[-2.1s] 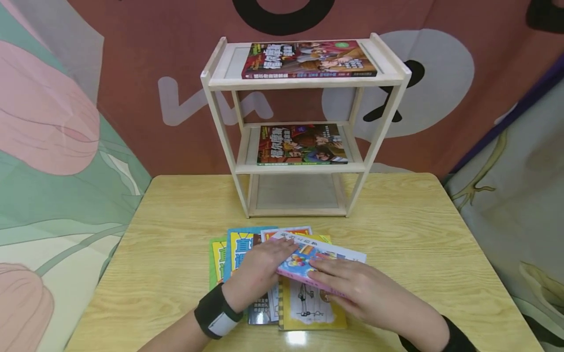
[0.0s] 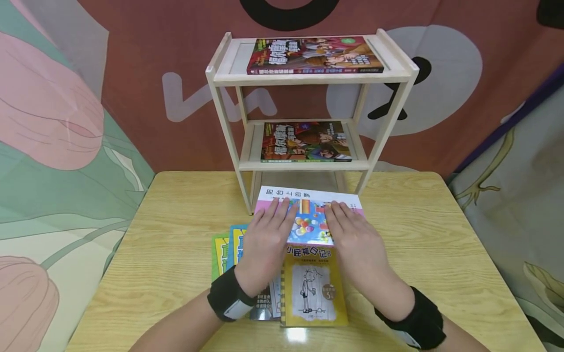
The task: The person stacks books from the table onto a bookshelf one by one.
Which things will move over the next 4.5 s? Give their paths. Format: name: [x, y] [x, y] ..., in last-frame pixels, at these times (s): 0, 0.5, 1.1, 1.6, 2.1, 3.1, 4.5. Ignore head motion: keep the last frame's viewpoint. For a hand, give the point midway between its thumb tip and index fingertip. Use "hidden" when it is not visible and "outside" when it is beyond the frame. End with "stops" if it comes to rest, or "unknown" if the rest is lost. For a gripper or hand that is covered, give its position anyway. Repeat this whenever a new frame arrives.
pink and white picture book: [308, 216] [312, 184] [309, 177] [308, 171] [308, 159] [306, 142] [305, 138]
left hand: [296, 216] [298, 184] [297, 179] [300, 177] [306, 169] [301, 147] [299, 144]
right hand: [333, 221] [334, 185] [330, 180] [317, 185] [318, 169] [317, 149] [315, 146]

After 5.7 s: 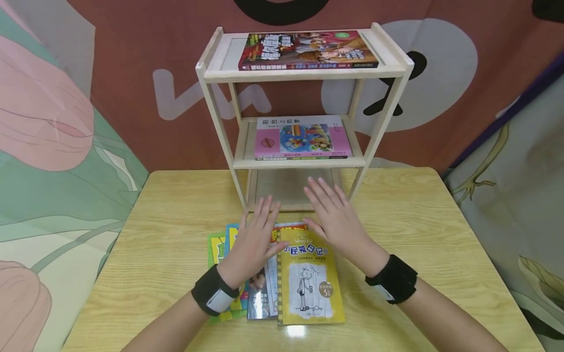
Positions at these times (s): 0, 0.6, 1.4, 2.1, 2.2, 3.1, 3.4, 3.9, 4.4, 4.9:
yellow diary book: [309, 275] [309, 275] [312, 273] [319, 253] [316, 253] [305, 261] [299, 252] [294, 241] [294, 239] [298, 237]
left hand: [287, 223] [276, 256] [271, 251] [271, 253] [271, 252] [277, 261] [273, 249] [275, 240] stops
right hand: [308, 205] [297, 275] [308, 299] [321, 267] [322, 267] [313, 275] [316, 271] [304, 256] [317, 244] [323, 238]

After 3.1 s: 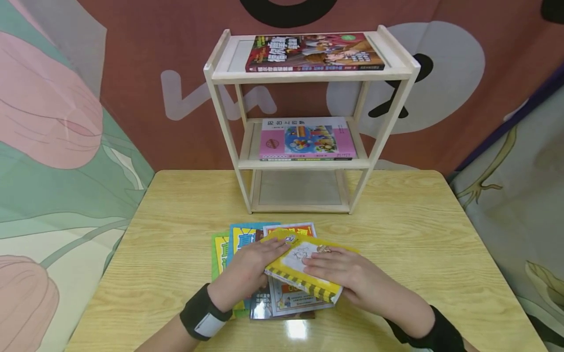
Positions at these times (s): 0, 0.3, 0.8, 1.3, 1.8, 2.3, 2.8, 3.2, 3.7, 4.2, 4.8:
yellow diary book: [308, 262] [303, 252] [298, 241] [297, 239] [302, 238] [307, 214] [309, 163] [308, 162] [308, 157] [307, 145] [305, 136]
left hand: [281, 261] [276, 249] [279, 240] [281, 238] [281, 238] [286, 218] [285, 169] [289, 167] [299, 169] [303, 159] [299, 143]
right hand: [317, 276] [319, 272] [308, 257] [321, 244] [326, 239] [330, 218] [331, 168] [328, 166] [318, 174] [316, 159] [315, 142]

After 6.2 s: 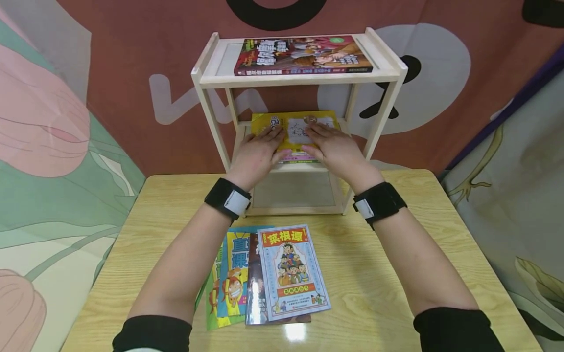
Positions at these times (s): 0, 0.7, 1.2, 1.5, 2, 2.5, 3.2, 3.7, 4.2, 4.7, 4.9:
light blue cartoon book with red title: [292, 270] [292, 270] [292, 270] [292, 270] [292, 270] [292, 270] [291, 273] [292, 277] [295, 278] [306, 260] [302, 263]
right hand: [306, 140] [306, 140] [311, 144] [315, 151] [314, 181] [295, 235] [284, 304] [285, 306] [294, 305] [308, 272] [304, 272]

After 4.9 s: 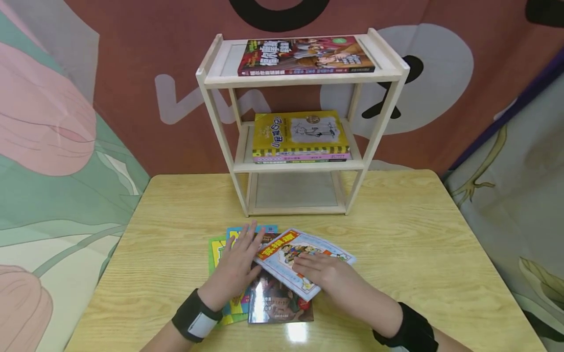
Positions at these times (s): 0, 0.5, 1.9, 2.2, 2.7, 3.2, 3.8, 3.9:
light blue cartoon book with red title: [304, 262] [297, 264] [289, 244] [289, 244] [298, 238] [306, 206] [317, 120] [317, 104]
left hand: [266, 248] [279, 265] [277, 248] [276, 248] [275, 240] [280, 206] [287, 131] [288, 114]
right hand: [307, 271] [300, 279] [298, 251] [308, 249] [325, 238] [331, 209] [352, 127] [351, 109]

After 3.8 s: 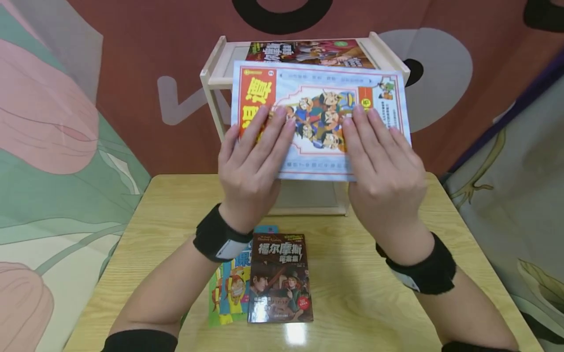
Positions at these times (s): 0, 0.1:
light blue cartoon book with red title: [320, 121] [320, 105]
left hand: [290, 131] [291, 115]
right hand: [354, 129] [352, 111]

